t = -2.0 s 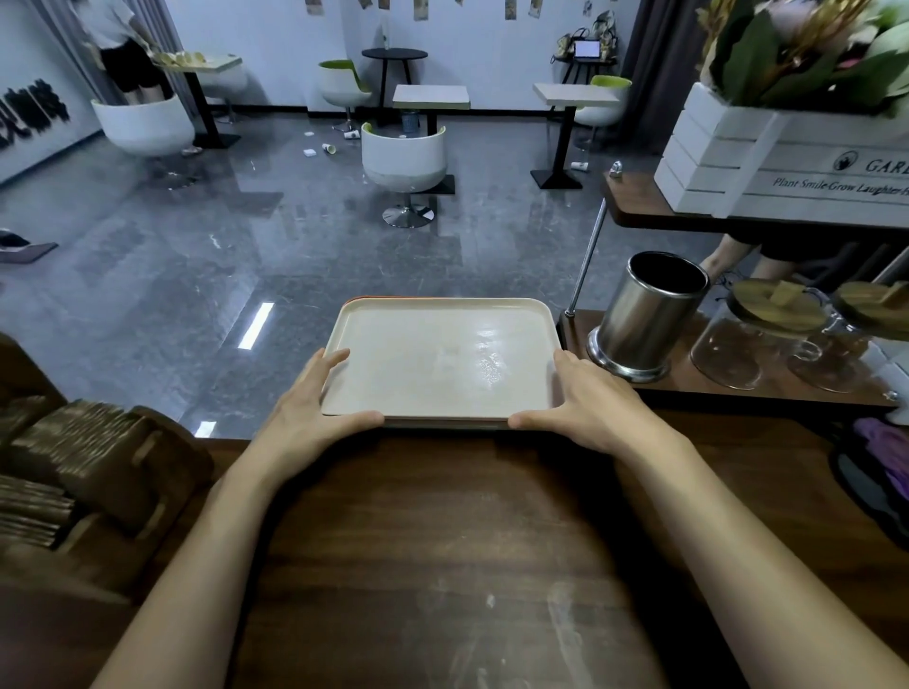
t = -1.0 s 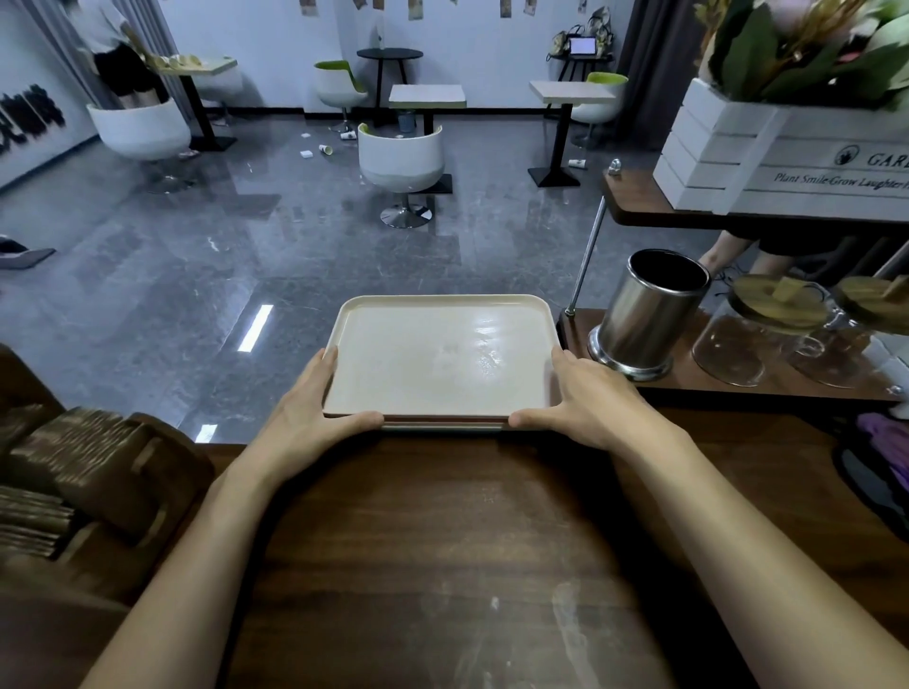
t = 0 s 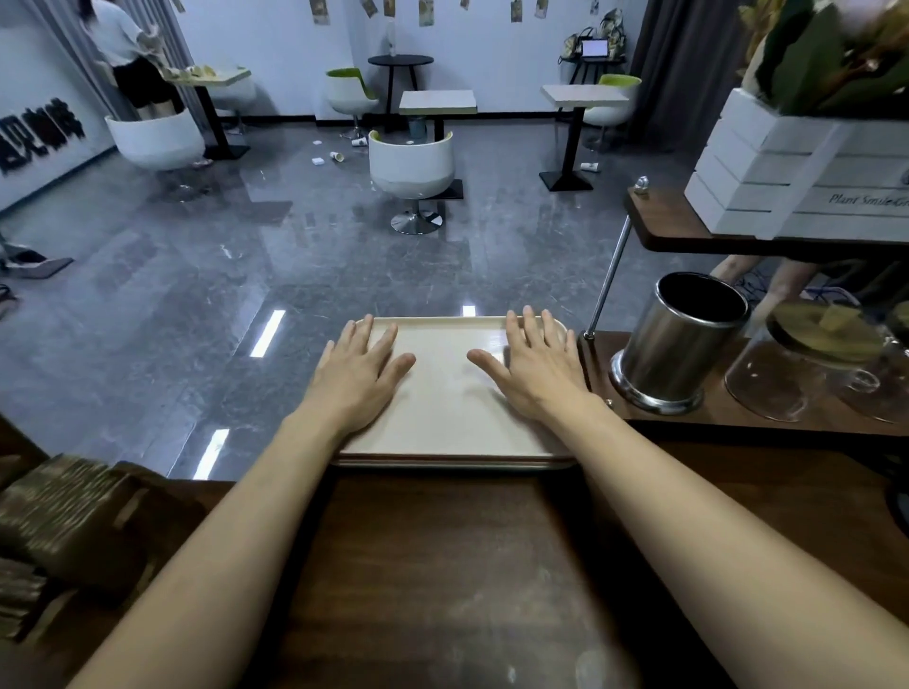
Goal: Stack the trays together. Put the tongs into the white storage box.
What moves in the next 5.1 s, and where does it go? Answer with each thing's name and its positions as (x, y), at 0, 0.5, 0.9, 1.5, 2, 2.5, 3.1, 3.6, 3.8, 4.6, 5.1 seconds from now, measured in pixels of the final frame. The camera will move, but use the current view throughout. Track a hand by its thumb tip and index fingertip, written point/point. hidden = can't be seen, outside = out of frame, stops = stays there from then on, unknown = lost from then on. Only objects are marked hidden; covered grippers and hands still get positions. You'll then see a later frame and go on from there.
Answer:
cream serving tray: (452, 388) (453, 390) (452, 388) (452, 379) (457, 368) stops
left hand: (408, 353)/(390, 321) (421, 369)/(394, 331) (427, 375)/(395, 333) (427, 375)/(399, 331) (478, 421)/(453, 366) (892, 688)/(799, 578) outside outside outside outside outside
right hand: (474, 350)/(514, 309) (468, 358)/(508, 323) (475, 357)/(509, 324) (494, 391)/(500, 382) (527, 458)/(523, 424) outside outside outside outside outside outside

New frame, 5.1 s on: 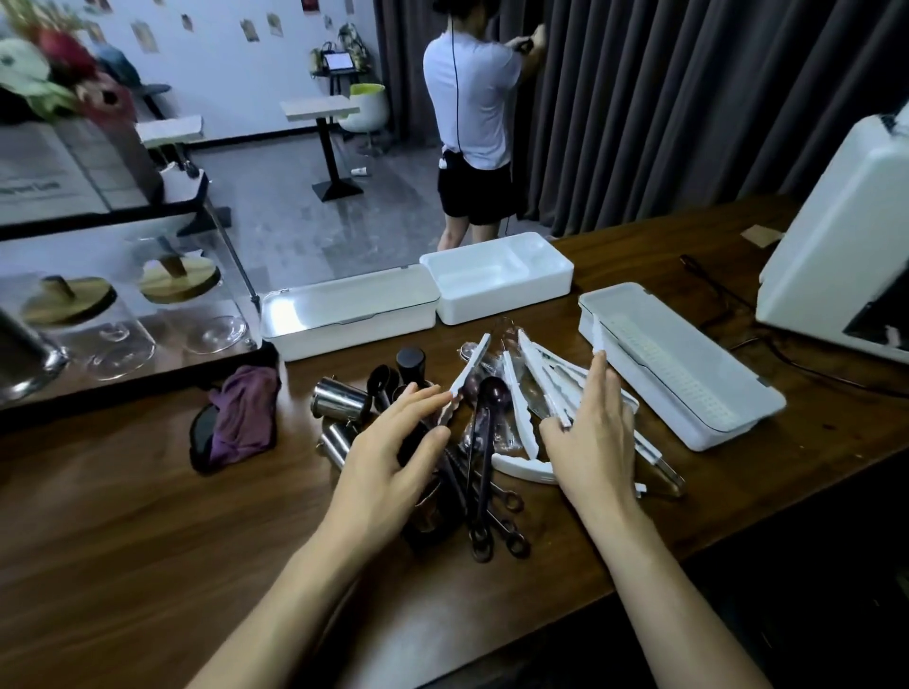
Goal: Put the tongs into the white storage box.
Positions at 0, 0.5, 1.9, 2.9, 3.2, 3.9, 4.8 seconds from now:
white-tipped tongs: (585, 381) (500, 363) (404, 327) (400, 315) (388, 301) (360, 306) (358, 320)
left hand: (441, 428)/(450, 392) (330, 375)/(334, 340) (263, 337)/(268, 324) (251, 273)/(255, 265) (251, 263)/(242, 260) (263, 287)/(272, 255) (270, 292)/(264, 247)
right hand: (557, 415)/(608, 348) (476, 389)/(518, 326) (413, 331)/(405, 301) (404, 315)/(393, 285) (393, 298)/(383, 271) (369, 297)/(356, 280) (371, 293)/(355, 287)

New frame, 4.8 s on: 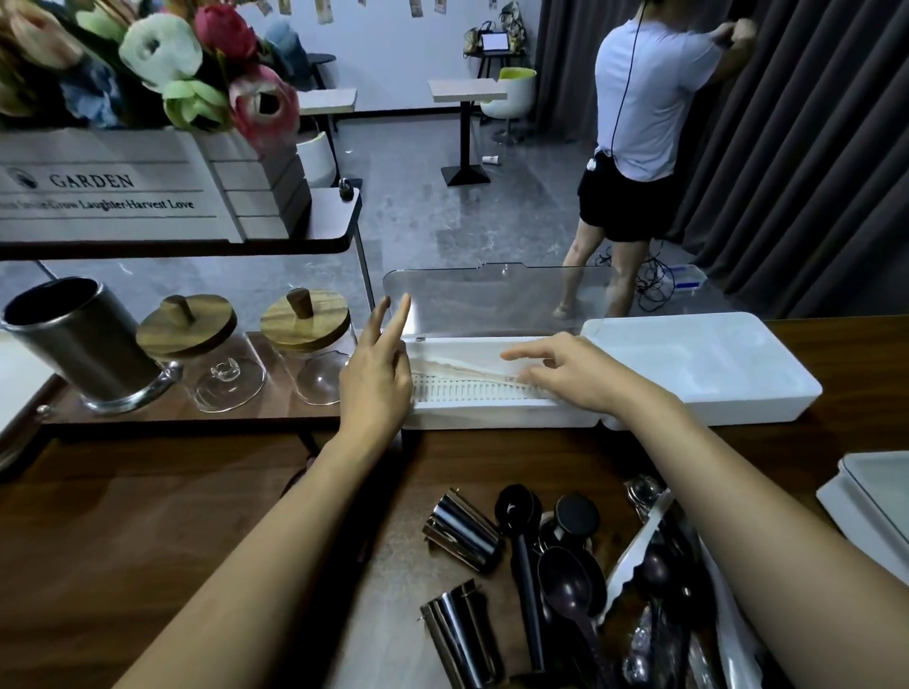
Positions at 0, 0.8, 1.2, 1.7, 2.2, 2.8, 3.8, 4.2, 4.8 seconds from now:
white-tipped tongs: hidden (753, 600) (753, 600) (753, 600) (751, 556) (786, 554) (843, 524) (555, 362) (475, 373)
left hand: (398, 347)/(404, 291) (459, 364)/(413, 290) (459, 369)/(410, 289) (463, 372)/(414, 293) (459, 369)/(415, 293) (457, 369)/(414, 296) (455, 367)/(408, 293) (428, 360)/(406, 291) (420, 356)/(407, 294)
right hand: (520, 371)/(499, 356) (772, 589)/(751, 536) (780, 506)/(666, 441) (750, 504)/(651, 465) (765, 528)/(722, 464) (825, 533)/(765, 456) (891, 511)/(872, 470) (587, 362)/(598, 357) (493, 390)/(506, 369)

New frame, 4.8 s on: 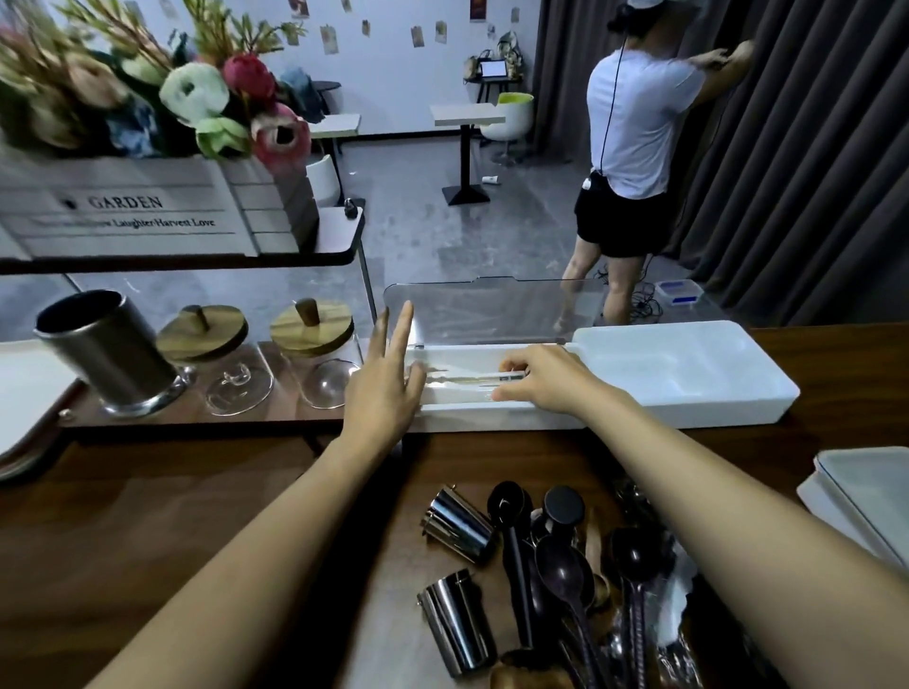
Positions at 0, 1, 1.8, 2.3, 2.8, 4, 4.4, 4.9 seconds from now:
left hand: (419, 361)/(408, 303) (436, 361)/(406, 303) (437, 360)/(408, 303) (451, 369)/(416, 301) stops
right hand: (489, 393)/(502, 374) (523, 389)/(502, 367) (520, 378)/(514, 352) (691, 464)/(685, 414) (796, 625)/(799, 553) outside/(870, 664) outside/(843, 683) outside/(868, 686)

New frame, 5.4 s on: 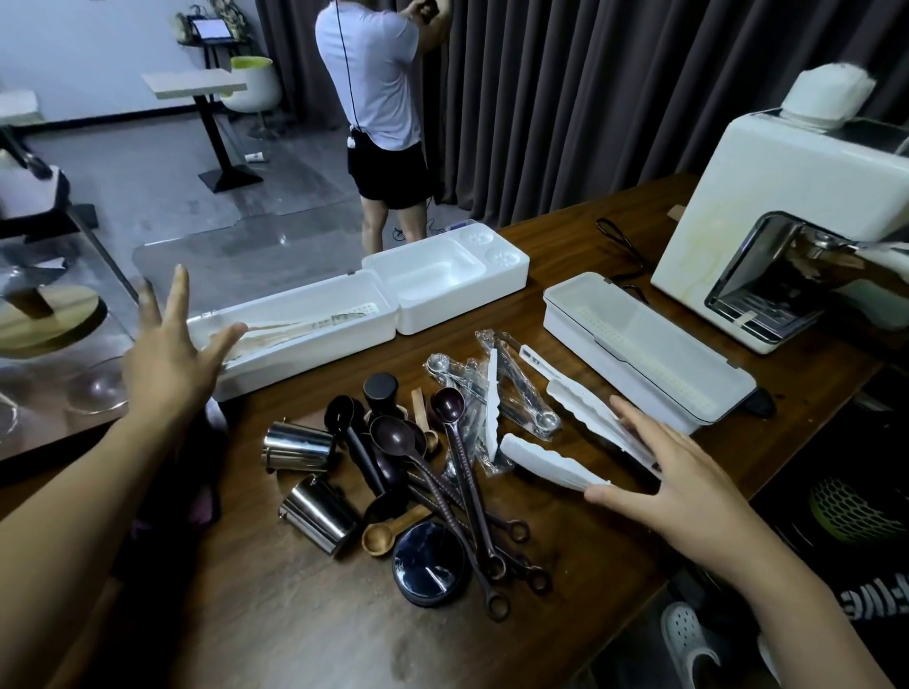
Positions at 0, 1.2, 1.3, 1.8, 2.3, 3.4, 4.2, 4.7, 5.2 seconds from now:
white-tipped tongs: (589, 452) (263, 323) (258, 326) (257, 338) (269, 331) (303, 320) stops
white-tipped tongs: (523, 391) (523, 391) (523, 391) (523, 391) (523, 391) (523, 391) (503, 398) (508, 368) (304, 279)
left hand: (246, 325)/(183, 267) (192, 349)/(181, 271) (194, 350)/(182, 271) (190, 353)/(183, 271) (189, 351)/(181, 271) (241, 323)/(182, 269) (239, 322)/(183, 271) (236, 323)/(179, 271) (219, 323)/(178, 270)
right hand: (585, 490)/(610, 386) (282, 319)/(261, 306) (276, 321)/(254, 311) (273, 346)/(259, 331) (297, 335)/(282, 321) (410, 318)/(403, 293) (469, 368)/(527, 327) (486, 351)/(501, 296) (332, 286)/(307, 272)

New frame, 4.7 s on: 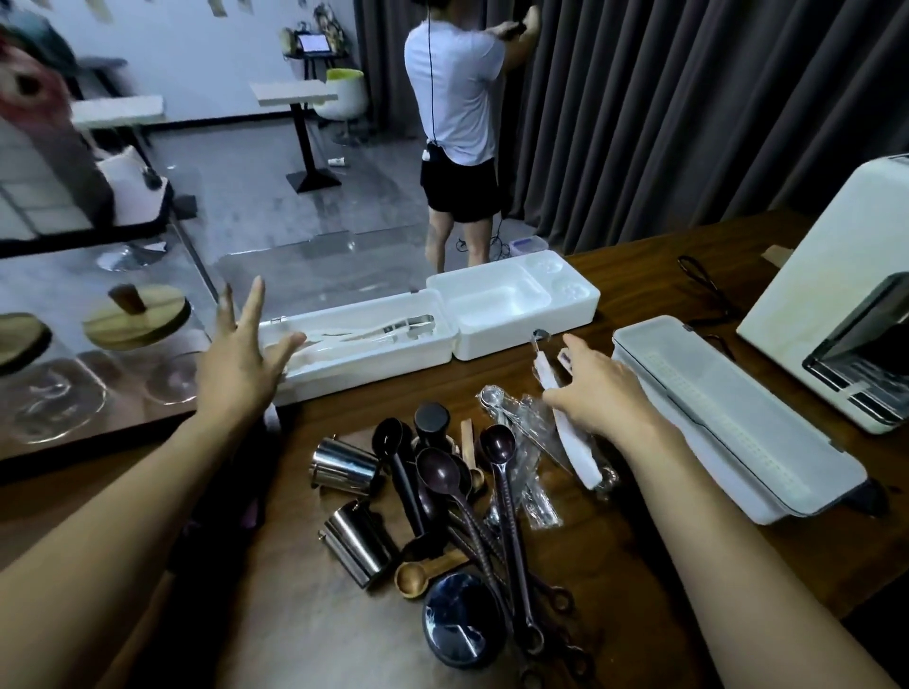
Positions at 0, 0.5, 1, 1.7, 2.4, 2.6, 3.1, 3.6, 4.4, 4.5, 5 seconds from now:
white-tipped tongs: (568, 415) (371, 299) (317, 333) (321, 334) (349, 334) stops
left hand: (302, 334)/(258, 280) (287, 332)/(257, 278) (261, 366)/(263, 280) (257, 360)/(258, 279) (304, 327)/(241, 267) (298, 321)/(222, 257) (270, 330)/(241, 285) (297, 373)/(291, 338) (314, 386)/(299, 339) (335, 389)/(317, 334) (526, 423)/(498, 326)
right hand: (546, 392)/(567, 335) (396, 308)/(375, 291) (332, 334)/(296, 317) (340, 339)/(342, 315) (364, 324)/(363, 286) (383, 293)/(385, 258) (435, 293)/(454, 322) (418, 337)/(418, 320) (458, 357)/(452, 338) (475, 368)/(470, 345) (572, 419)/(574, 381)

